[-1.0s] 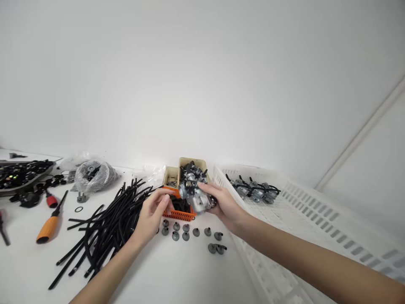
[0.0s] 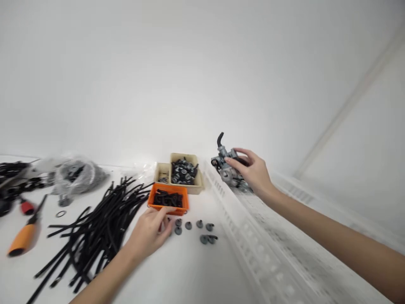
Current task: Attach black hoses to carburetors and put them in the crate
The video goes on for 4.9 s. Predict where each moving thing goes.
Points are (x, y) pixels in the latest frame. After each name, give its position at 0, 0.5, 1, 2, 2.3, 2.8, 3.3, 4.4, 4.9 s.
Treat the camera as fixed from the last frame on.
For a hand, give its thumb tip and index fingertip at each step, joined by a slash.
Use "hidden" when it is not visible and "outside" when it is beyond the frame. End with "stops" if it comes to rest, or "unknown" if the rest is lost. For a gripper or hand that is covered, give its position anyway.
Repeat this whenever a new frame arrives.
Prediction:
metal carburetor with black hose: (229, 167) (229, 187) (222, 182) (226, 184) (225, 183) (225, 183) (225, 183) (222, 183) (226, 184)
left hand: (172, 221)/(175, 214) (178, 242)/(177, 243) (182, 244)/(181, 248) (185, 245)/(181, 251) (186, 245)/(182, 253) (184, 248)/(182, 253) (183, 246)/(180, 252) (183, 245)/(181, 254) (186, 245)/(184, 253)
right hand: (225, 158)/(232, 150) (225, 189)/(231, 180) (215, 184)/(217, 177) (229, 186)/(231, 177) (228, 186)/(230, 178) (229, 185)/(230, 180) (230, 183)/(230, 176) (217, 188)/(216, 177) (232, 185)/(232, 177)

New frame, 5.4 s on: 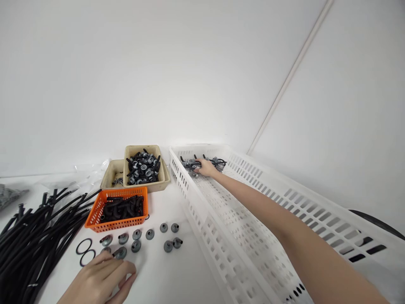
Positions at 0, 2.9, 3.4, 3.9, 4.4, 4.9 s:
right hand: (194, 171)/(195, 160) (222, 168)/(224, 161) (219, 166)/(220, 163) (223, 163)/(229, 153) (200, 101)/(198, 93) (102, 210)/(98, 207)

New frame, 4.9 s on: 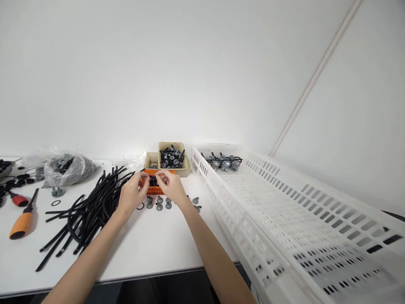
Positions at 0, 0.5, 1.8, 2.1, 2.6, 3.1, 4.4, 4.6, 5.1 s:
round grey cap with short black hose: (159, 207) (160, 203) (154, 183) (156, 184) (152, 180) (154, 182) (154, 183) stops
left hand: (147, 178)/(147, 178) (150, 185)/(148, 191) (150, 186)/(155, 178) (152, 188)/(154, 180) (149, 184)/(149, 177) (150, 187)/(153, 179) (152, 188)/(153, 179) (153, 189)/(151, 178) (155, 189)/(154, 177)
right hand: (156, 174)/(153, 173) (156, 204)/(155, 202) (162, 181)/(159, 188) (166, 175)/(164, 197) (160, 182)/(159, 179) (163, 180)/(161, 184) (159, 184)/(156, 181) (158, 186)/(154, 183) (158, 189)/(154, 186)

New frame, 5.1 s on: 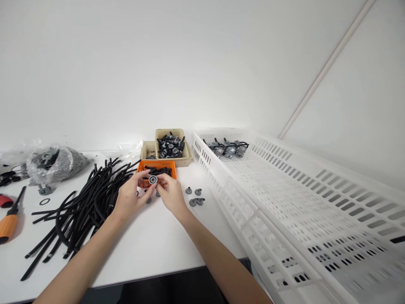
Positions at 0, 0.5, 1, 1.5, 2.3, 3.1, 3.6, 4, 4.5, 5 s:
left hand: (152, 185)/(149, 171) (153, 185)/(149, 180) (152, 184)/(145, 179) (151, 182)/(148, 181) (152, 183)/(148, 171) (156, 187)/(151, 174) (147, 180)/(148, 189) (142, 176)/(146, 186) (139, 175)/(146, 188) (139, 174)/(144, 184)
right hand: (156, 183)/(151, 180) (155, 186)/(152, 183) (158, 182)/(152, 180) (159, 178)/(156, 177) (159, 175)/(157, 175) (161, 173)/(160, 174) (158, 176)/(155, 177) (159, 178)/(152, 176) (157, 178)/(150, 178) (154, 179)/(151, 176)

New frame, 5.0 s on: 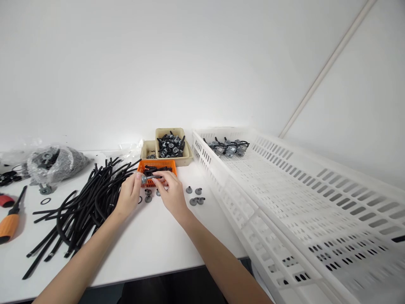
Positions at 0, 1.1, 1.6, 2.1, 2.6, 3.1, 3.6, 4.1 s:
round grey cap with short black hose: (146, 179) (151, 175) (153, 176) (152, 179) (150, 179) (149, 177) (153, 178) (151, 180)
left hand: (139, 173)/(145, 183) (149, 180)/(147, 165) (149, 180)/(148, 164) (151, 181)/(153, 176) (152, 181)/(149, 176) (150, 179)/(148, 175) (152, 181)/(153, 175) (152, 182)/(152, 176)
right hand: (154, 178)/(151, 175) (161, 177)/(155, 177) (165, 172)/(159, 173) (163, 172)/(158, 173) (161, 169)/(163, 181) (157, 175)/(162, 189) (161, 173)/(163, 181) (163, 170)/(162, 192)

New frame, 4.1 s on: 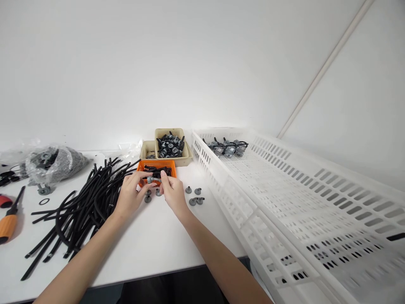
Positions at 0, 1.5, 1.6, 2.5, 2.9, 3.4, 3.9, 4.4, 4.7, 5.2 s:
right hand: (163, 170)/(162, 192) (155, 178)/(155, 172) (155, 178)/(154, 175) (162, 168)/(164, 191) (160, 171)/(161, 198) (158, 177)/(154, 172) (162, 171)/(162, 186) (166, 168)/(164, 189) (166, 171)/(158, 176) (164, 171)/(157, 175)

